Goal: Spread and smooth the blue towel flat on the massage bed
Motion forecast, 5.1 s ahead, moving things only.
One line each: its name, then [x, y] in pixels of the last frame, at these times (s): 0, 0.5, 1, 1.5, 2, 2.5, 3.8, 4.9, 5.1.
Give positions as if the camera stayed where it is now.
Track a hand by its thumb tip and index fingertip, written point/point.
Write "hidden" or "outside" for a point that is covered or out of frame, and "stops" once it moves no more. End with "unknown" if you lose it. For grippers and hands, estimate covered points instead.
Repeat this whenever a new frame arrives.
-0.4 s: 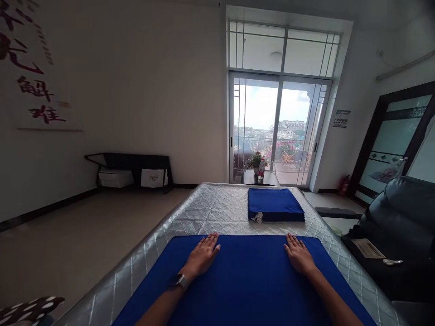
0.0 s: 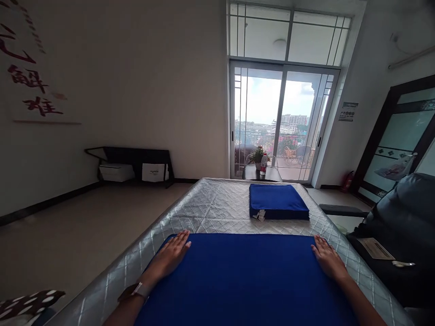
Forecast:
left hand: [189, 244]/[191, 232] [180, 241]/[180, 230] [181, 241]/[180, 230] [249, 245]/[251, 235] [254, 249]/[254, 238] [244, 248]/[244, 236] [189, 243]/[190, 230] unknown
right hand: [315, 251]/[315, 240] [317, 252]/[317, 240] [321, 248]/[322, 238] [260, 247]/[258, 235] [253, 252]/[251, 237] [267, 248]/[269, 235] [320, 251]/[320, 239] [321, 242]/[318, 237] [321, 238]/[319, 239]

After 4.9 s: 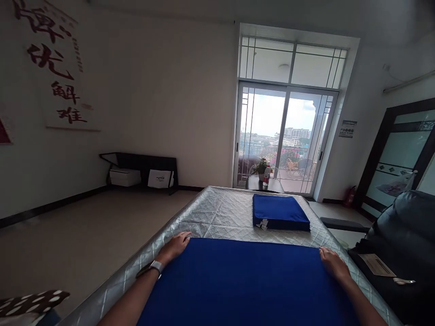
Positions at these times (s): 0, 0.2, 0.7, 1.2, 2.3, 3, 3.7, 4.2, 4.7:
blue towel: [251, 280] [251, 276] [251, 271] [253, 264] stops
right hand: [321, 253]/[318, 249] [321, 249]/[319, 250] [319, 243]/[319, 247] [316, 236]/[317, 239] [309, 243]/[311, 234] [255, 244]/[255, 231] [283, 241]/[284, 233] [312, 248]/[312, 239] [313, 245]/[315, 237]

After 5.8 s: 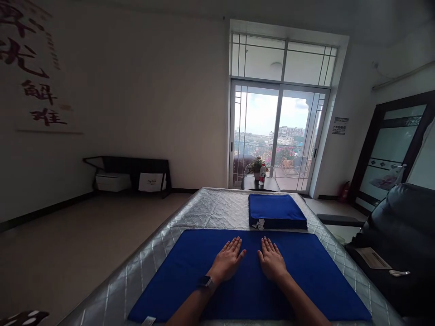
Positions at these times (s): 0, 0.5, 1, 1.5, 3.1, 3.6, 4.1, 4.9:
left hand: [244, 254]/[243, 242] [209, 257]/[207, 245] [182, 260]/[180, 247] [206, 259]/[206, 245] [159, 302]/[170, 285] [159, 304]/[172, 284] [159, 299]/[168, 276] [225, 253]/[229, 253]
right hand: [259, 252]/[262, 240] [292, 257]/[295, 245] [322, 264]/[322, 253] [299, 263]/[300, 248] [334, 293]/[331, 276] [335, 296]/[328, 281] unknown

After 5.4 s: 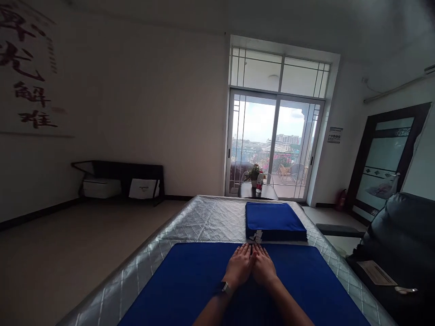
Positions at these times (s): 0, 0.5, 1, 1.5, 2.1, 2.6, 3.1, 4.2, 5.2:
left hand: [254, 252]/[254, 245] [254, 257]/[253, 246] [252, 256]/[249, 245] [234, 254]/[232, 243] [204, 251]/[202, 242] [187, 250]/[185, 241] [183, 249]/[182, 241] [255, 250]/[257, 242] [216, 252]/[213, 243]
right hand: [253, 257]/[252, 245] [252, 259]/[252, 245] [255, 254]/[256, 244] [265, 254]/[267, 243] [284, 252]/[286, 243] [303, 254]/[303, 245] [309, 253]/[309, 245] [253, 257]/[251, 244] [288, 255]/[289, 245]

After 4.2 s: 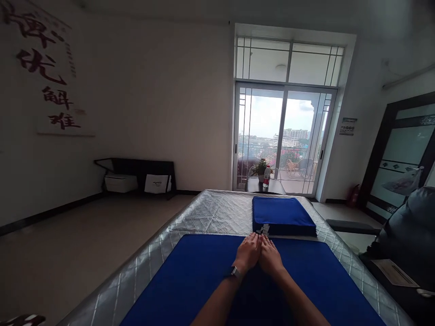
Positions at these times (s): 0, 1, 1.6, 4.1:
left hand: [262, 244]/[263, 236] [223, 244]/[220, 235] [193, 241]/[191, 233] [175, 261]/[174, 250]
right hand: [260, 250]/[258, 237] [296, 250]/[297, 240] [322, 254]/[323, 245] unknown

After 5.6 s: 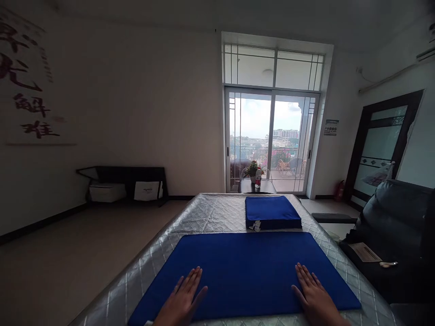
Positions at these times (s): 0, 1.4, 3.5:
left hand: [201, 297]/[210, 279] [162, 304]/[168, 288] unknown
right hand: [293, 288]/[296, 269] [330, 288]/[328, 271] [322, 271]/[321, 258]

